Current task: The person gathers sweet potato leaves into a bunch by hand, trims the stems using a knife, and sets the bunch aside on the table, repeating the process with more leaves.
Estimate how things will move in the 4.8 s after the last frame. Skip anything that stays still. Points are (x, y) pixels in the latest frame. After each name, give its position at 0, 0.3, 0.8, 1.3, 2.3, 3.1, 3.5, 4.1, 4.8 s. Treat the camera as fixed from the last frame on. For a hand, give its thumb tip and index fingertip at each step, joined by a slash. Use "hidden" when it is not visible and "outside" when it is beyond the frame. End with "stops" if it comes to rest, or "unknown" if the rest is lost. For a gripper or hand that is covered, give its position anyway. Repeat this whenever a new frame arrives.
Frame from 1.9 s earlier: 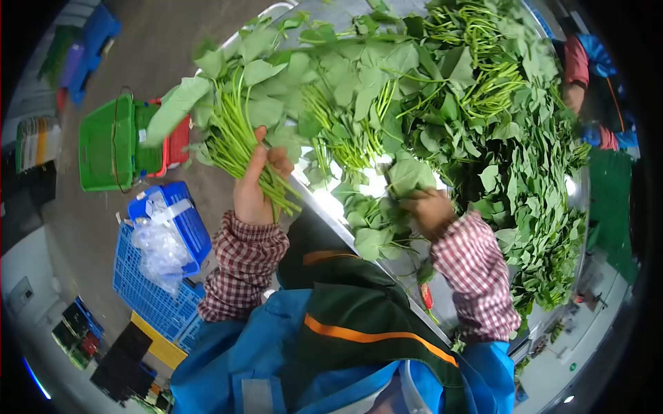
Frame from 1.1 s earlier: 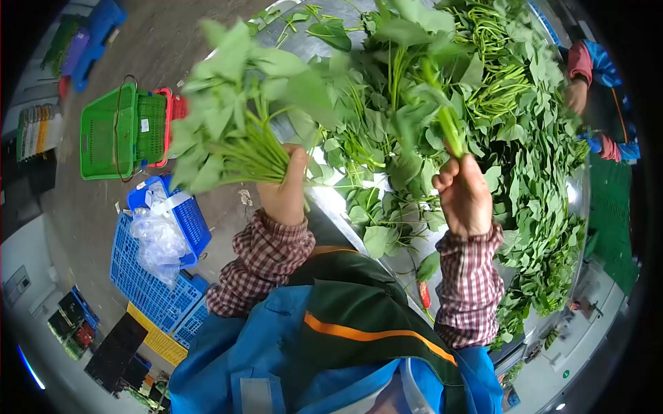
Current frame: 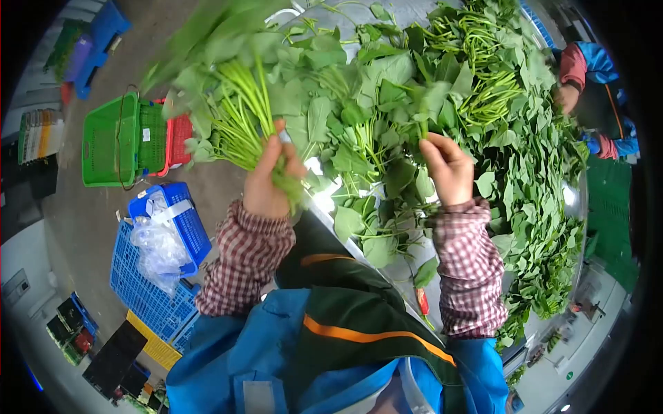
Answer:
bunch of sweet potato leaves: (233, 103) (268, 117) (300, 123) (295, 120) (250, 131) (317, 131) (293, 117) (361, 144) (401, 189)
red-handled knife: (421, 296) (421, 296) (421, 296) (421, 296) (421, 296) (421, 296) (421, 296) (437, 295) (455, 293)
left hand: (277, 146)/(285, 133) (295, 157)/(301, 146) (330, 169)/(328, 156) (361, 181)/(352, 165) (309, 176)/(303, 163) (357, 175)/(358, 167) (340, 151)/(344, 147) (386, 191)/(387, 184) (426, 228)/(422, 222)
right hand: (425, 143)/(423, 142) (432, 191)/(433, 182) (424, 165)/(416, 167) (384, 216)/(377, 211) (407, 193)/(413, 177) (379, 207)/(377, 194) (429, 253)/(431, 248) (421, 235)/(427, 210) (446, 299)/(442, 288)

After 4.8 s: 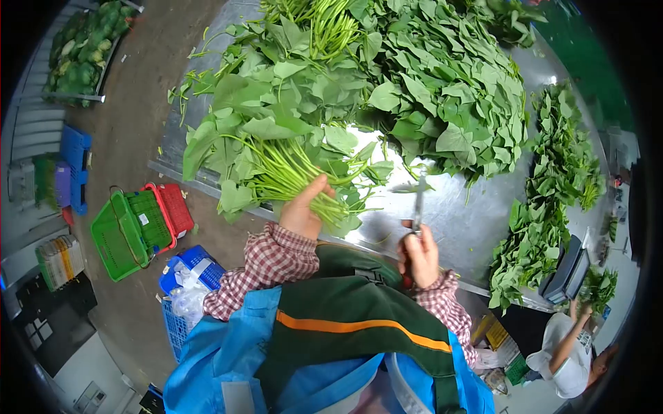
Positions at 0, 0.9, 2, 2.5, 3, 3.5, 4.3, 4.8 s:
bunch of sweet potato leaves: (271, 155) (227, 141) (211, 135) (114, 173) (155, 161) (186, 150) (174, 150) (166, 162)
red-handled knife: (415, 226) hidden hidden (326, 229) stops
left hand: (321, 174)/(319, 171) (265, 183)/(267, 168) (251, 167)/(243, 157) (153, 169)/(153, 164) (185, 173)/(183, 166) (227, 167)/(225, 162) (221, 170)/(217, 164) (196, 165)/(194, 159)
right hand: (410, 237)/(402, 227) (320, 215)/(316, 209) (262, 180)/(254, 154) (297, 168)/(293, 155) (281, 151)/(288, 144) (262, 149)/(264, 144) (228, 169)/(229, 149) (267, 135)/(277, 128)

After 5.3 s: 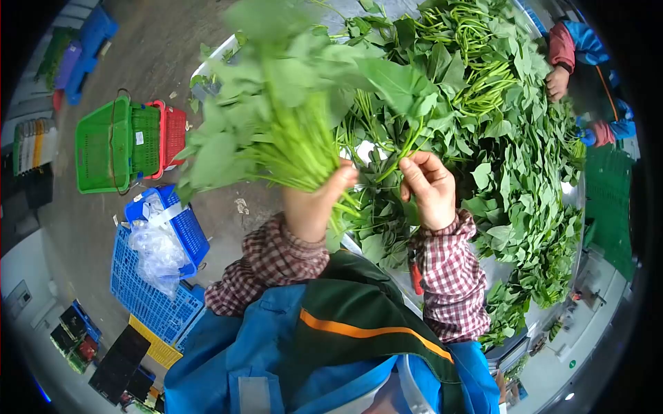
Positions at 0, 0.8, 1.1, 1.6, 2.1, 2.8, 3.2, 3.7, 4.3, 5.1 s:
bunch of sweet potato leaves: (285, 119) (270, 106) (274, 116) (307, 124) (300, 116) (242, 108) (314, 119) (161, 131) (244, 109) (174, 122)
left hand: (348, 171)/(336, 150) (303, 147)/(298, 132) (343, 162)/(336, 150) (369, 184)/(366, 171) (342, 169)/(338, 156) (306, 149)/(296, 135) (345, 181)/(341, 163) (226, 143)/(232, 140) (312, 164)/(307, 152) (222, 161)/(221, 148)
right hand: (404, 163)/(403, 161) (378, 143)/(385, 133) (422, 164)/(421, 151) (398, 215)/(396, 192) (409, 182)/(397, 175) (405, 176)/(403, 164) (385, 198)/(378, 184) (379, 156)/(393, 147) (421, 175)/(420, 161) (362, 141)/(361, 139)

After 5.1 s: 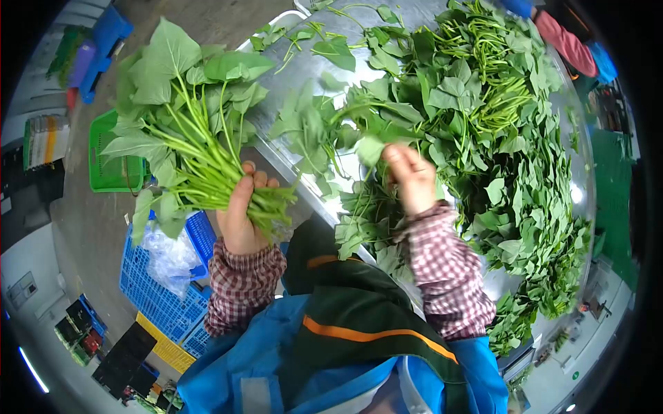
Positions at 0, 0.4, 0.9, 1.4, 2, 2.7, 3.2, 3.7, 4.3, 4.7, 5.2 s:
bunch of sweet potato leaves: (197, 135) (220, 132) (230, 127) (214, 150) (302, 133) (265, 111) (533, 225) (564, 318) (519, 372) (530, 351) (552, 366)
left hand: (246, 176)/(244, 162) (280, 174)/(276, 161) (290, 183)/(280, 169) (287, 191)/(278, 178) (331, 183)/(333, 174) (321, 185)/(312, 163) (508, 290)/(516, 271) (533, 339)/(540, 331) (518, 384)/(524, 382) (552, 346)/(547, 343) (552, 290)/(550, 281)
right hand: (382, 156)/(380, 154) (365, 148)/(372, 151) (371, 135)/(358, 137) (384, 166)/(380, 158) (408, 185)/(388, 175) (449, 208)/(451, 201) (502, 300)/(499, 294) (511, 350)/(525, 330) (513, 375)/(522, 361) (515, 363)/(526, 353) (542, 358)/(543, 360)

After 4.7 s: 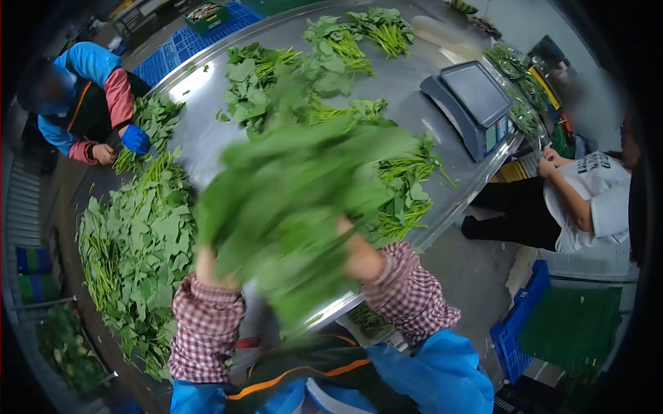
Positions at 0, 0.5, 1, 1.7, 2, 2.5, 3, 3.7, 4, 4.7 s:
bunch of sweet potato leaves: (295, 212) (440, 37) (405, 107) hidden hidden hidden hidden hidden hidden hidden
red-handled knife: (247, 344) (247, 344) (239, 336) (230, 327) (249, 283) (261, 303) (279, 312) stops
bunch of sweet potato leaves: hidden hidden hidden (97, 271) (97, 271) (97, 271) (93, 265) (86, 259) (87, 268) (78, 327)
pile of loose leaf scraps: hidden hidden hidden (189, 353) (180, 357) (146, 358) stops
left hand: (211, 217)/(241, 200) (155, 263)/(160, 253) (189, 279)/(189, 272) (186, 381)/(179, 378) (179, 361)/(166, 349) (119, 363)/(112, 358) (103, 299)/(93, 294) (96, 293)/(88, 280) (94, 291)/(85, 281) (77, 345)/(70, 344)
right hand: (320, 251)/(308, 216) (424, 73)/(430, 65) (428, 117)/(429, 96) (220, 352)/(207, 342) (226, 330)/(213, 317) (221, 343)/(207, 333) (97, 284)/(108, 258) (93, 266)/(96, 265) (89, 287)/(90, 272) (89, 388)/(68, 350)

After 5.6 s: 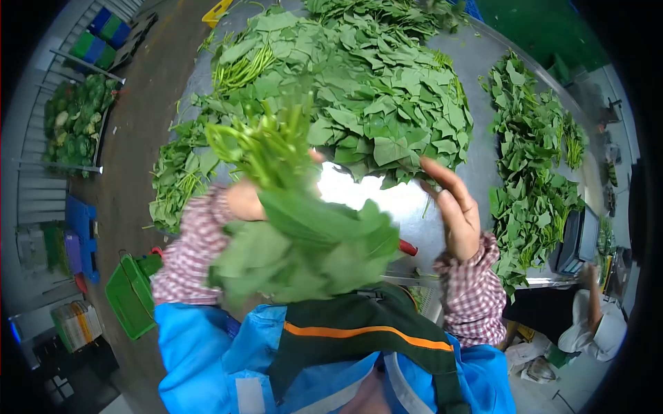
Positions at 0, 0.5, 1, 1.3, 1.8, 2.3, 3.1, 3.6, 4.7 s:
red-handled knife: (405, 247) (429, 213) (397, 202) (370, 203) (348, 213) (380, 232) (379, 241) (379, 232) (379, 232)
bunch of sweet potato leaves: (290, 212) (306, 257) (307, 250) (309, 251) (314, 257) (298, 260) (223, 219) (232, 161) (318, 156)
left hand: (288, 206)/(317, 157) (319, 247)/(337, 218) (329, 237)/(344, 214) (333, 231)/(343, 220) (337, 244)/(348, 228) (329, 246)/(335, 233) (287, 229)/(287, 196) (277, 167)/(272, 143) (289, 218)/(278, 194)
right hand: (419, 212)/(417, 175) (411, 242)/(413, 224) (388, 228)/(394, 205) (384, 229)/(383, 206) (367, 226)/(366, 215) (384, 232)/(382, 223) (383, 250)/(386, 247) (441, 137)/(421, 135) (363, 190)/(376, 183)

